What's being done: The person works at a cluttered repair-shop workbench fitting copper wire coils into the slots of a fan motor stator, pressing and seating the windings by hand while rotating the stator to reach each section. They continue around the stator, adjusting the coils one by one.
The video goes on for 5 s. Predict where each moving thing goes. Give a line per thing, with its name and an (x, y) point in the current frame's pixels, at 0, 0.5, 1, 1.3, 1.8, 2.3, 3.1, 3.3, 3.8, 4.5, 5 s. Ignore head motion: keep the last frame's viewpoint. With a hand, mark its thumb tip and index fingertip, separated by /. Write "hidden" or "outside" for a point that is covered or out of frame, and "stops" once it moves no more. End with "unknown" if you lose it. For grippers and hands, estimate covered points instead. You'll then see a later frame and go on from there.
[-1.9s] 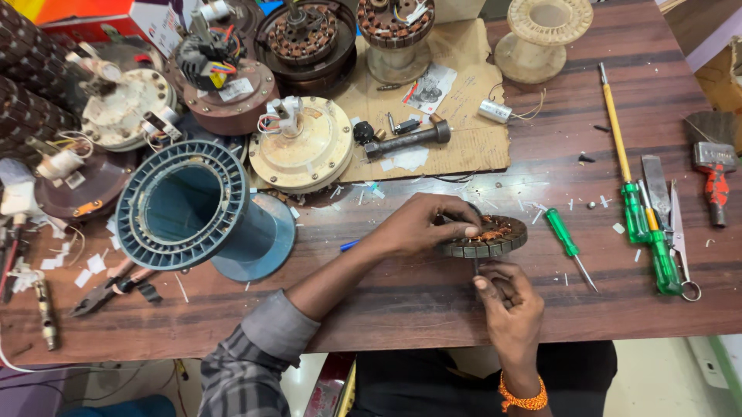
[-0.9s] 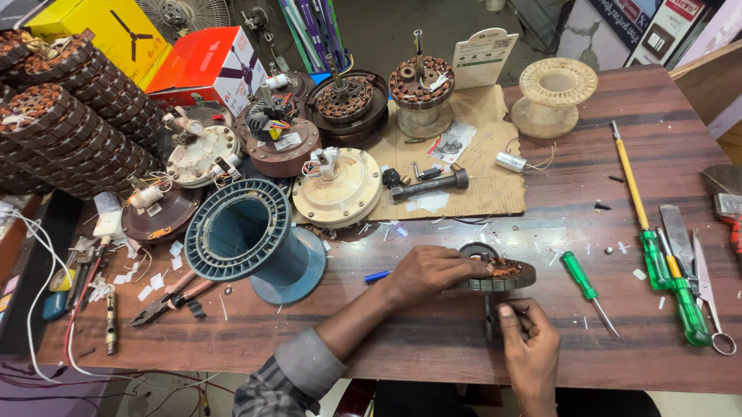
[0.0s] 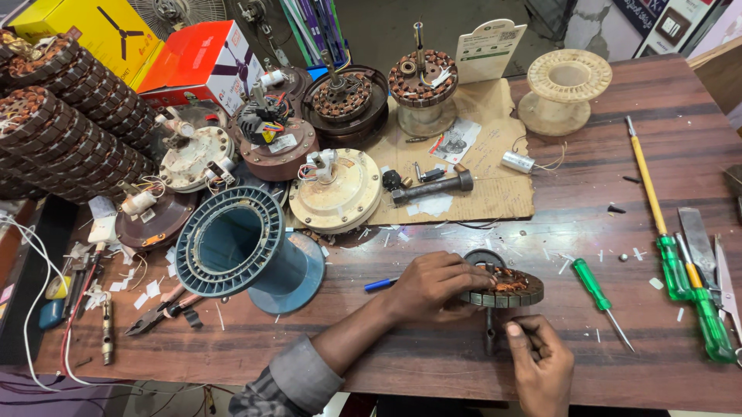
fan motor stator with copper windings: (500, 286) (496, 287) (505, 290) (512, 291) (513, 288) (518, 286) (515, 287) (510, 287) (517, 289) stops
left hand: (472, 309)/(490, 283) (472, 320)/(486, 280) (478, 313)/(496, 283) (486, 306)/(503, 285) (496, 314)/(512, 281) (502, 312)/(503, 281) (499, 291)/(512, 221) (496, 291)/(513, 222) (503, 320)/(512, 279) (512, 322)/(502, 289) (515, 284)/(484, 222)
right hand: (511, 327)/(511, 330) (507, 329)/(507, 332) (518, 331)/(516, 332) (534, 351)/(532, 346) (537, 312)/(535, 303) (536, 259)/(538, 253) (501, 314)/(516, 308) (487, 326)/(500, 323) (563, 344)/(562, 330) (554, 308)/(559, 305) (522, 268)/(527, 265)

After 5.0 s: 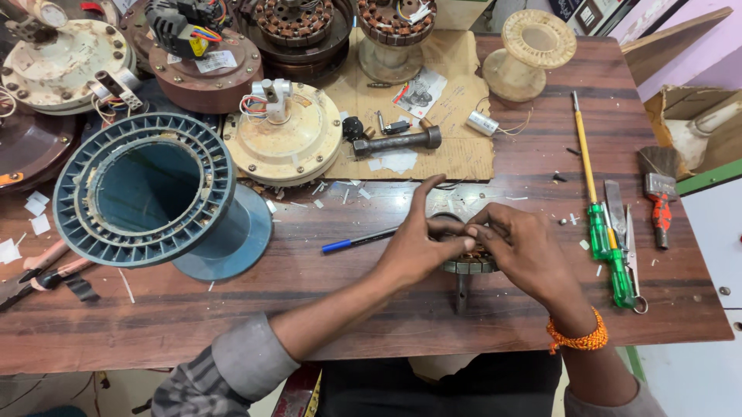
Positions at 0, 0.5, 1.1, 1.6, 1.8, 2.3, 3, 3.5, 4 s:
left hand: (468, 244)/(439, 182) (463, 252)/(478, 181) (463, 286)/(484, 224) (466, 282)/(460, 250) (466, 285)/(455, 251) (471, 253)/(464, 212) (457, 260)/(475, 217) (460, 272)/(475, 241) (460, 283)/(478, 249)
right hand: (474, 229)/(477, 226) (465, 276)/(478, 273) (470, 294)/(468, 292) (508, 284)/(507, 277) (501, 269)/(503, 263) (480, 212)/(476, 205) (459, 291)/(465, 285) (469, 307)/(467, 298) (513, 296)/(517, 289)

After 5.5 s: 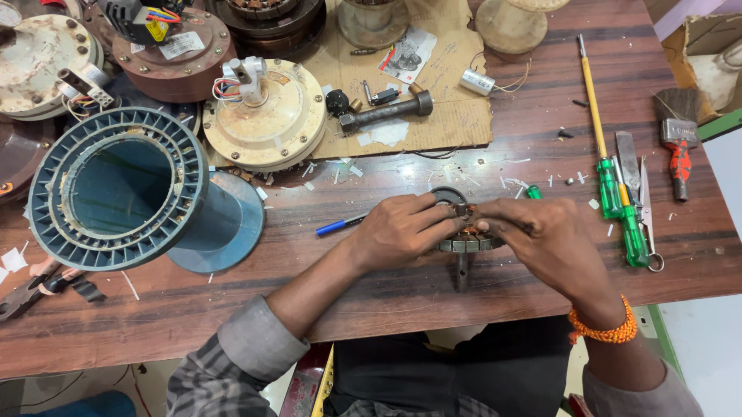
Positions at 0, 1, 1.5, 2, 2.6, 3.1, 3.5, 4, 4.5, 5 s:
left hand: (455, 257)/(458, 223) (463, 220)/(451, 148) (454, 240)/(472, 194) (450, 249)/(455, 219) (468, 212)/(464, 176) (460, 225)/(463, 148) (457, 260)/(474, 186) (469, 252)/(484, 231) (455, 206)/(439, 147) (465, 230)/(457, 151)
right hand: (482, 223)/(480, 210) (479, 205)/(488, 196) (452, 271)/(458, 268) (512, 258)/(517, 251) (482, 197)/(490, 192) (472, 246)/(487, 240) (467, 273)/(475, 269) (510, 249)/(520, 243) (482, 194)/(495, 188) (475, 254)/(486, 248)

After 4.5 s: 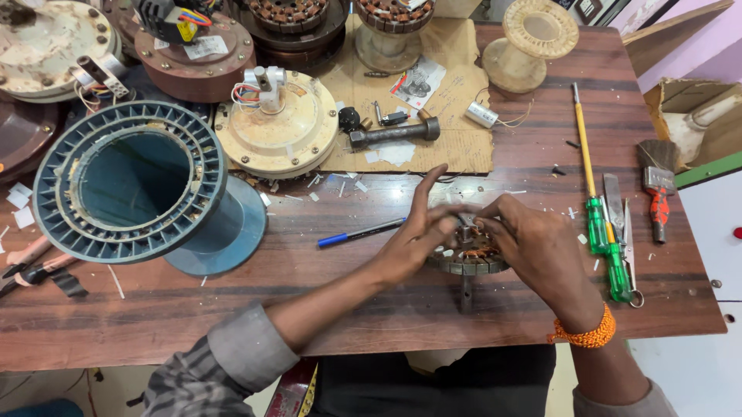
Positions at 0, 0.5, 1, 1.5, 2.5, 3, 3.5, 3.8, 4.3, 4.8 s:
left hand: (455, 230)/(442, 173) (462, 254)/(460, 178) (463, 283)/(485, 223) (447, 274)/(471, 239) (460, 239)/(445, 179) (450, 254)/(471, 207) (448, 281)/(460, 248) (452, 281)/(452, 247) (460, 284)/(458, 245) (456, 230)/(448, 187)
right hand: (480, 221)/(493, 217) (471, 278)/(482, 273) (491, 299)/(497, 295) (492, 258)/(499, 252) (475, 216)/(489, 215) (451, 296)/(463, 295) (512, 303)/(516, 297) (498, 263)/(504, 259) (495, 237)/(507, 235) (476, 223)/(487, 221)

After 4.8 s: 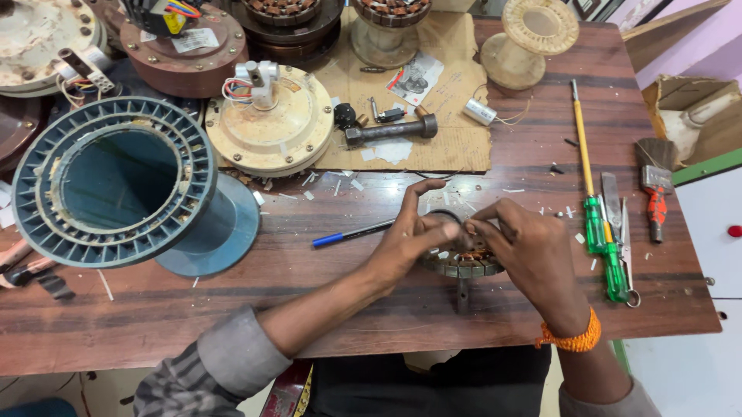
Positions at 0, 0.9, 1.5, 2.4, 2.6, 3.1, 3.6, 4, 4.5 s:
left hand: (453, 229)/(445, 185) (466, 288)/(484, 231) (461, 274)/(482, 264) (459, 259)/(465, 181) (455, 261)/(469, 189) (459, 289)/(487, 240) (460, 278)/(481, 267) (457, 273)/(482, 270) (460, 265)/(453, 215)
right hand: (473, 222)/(484, 220) (480, 301)/(486, 298) (499, 240)/(504, 237) (468, 276)/(475, 271) (463, 282)/(472, 280) (478, 306)/(483, 302) (503, 266)/(507, 256) (493, 254)/(499, 247) (477, 217)/(486, 211)

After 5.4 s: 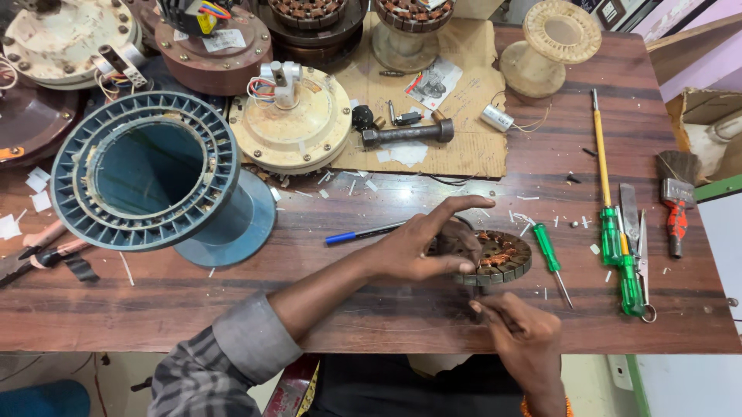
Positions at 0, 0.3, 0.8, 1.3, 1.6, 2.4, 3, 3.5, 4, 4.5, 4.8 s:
left hand: (472, 274)/(492, 200) (484, 297)/(501, 230) (467, 270)/(484, 250) (482, 292)/(487, 244) (474, 253)/(465, 196) (476, 282)/(492, 204) (475, 285)/(484, 254) (473, 275)/(485, 254) (481, 286)/(475, 236) (474, 263)/(477, 205) (470, 263)/(481, 207)
right hand: (480, 305)/(486, 301) (507, 306)/(509, 295) (509, 273)/(516, 268) (496, 244)/(507, 241) (488, 250)/(507, 249) (488, 310)/(493, 310) (528, 288)/(521, 277) (526, 285)/(518, 278) (499, 237)/(489, 232) (499, 274)/(504, 265) (480, 304)/(490, 301)

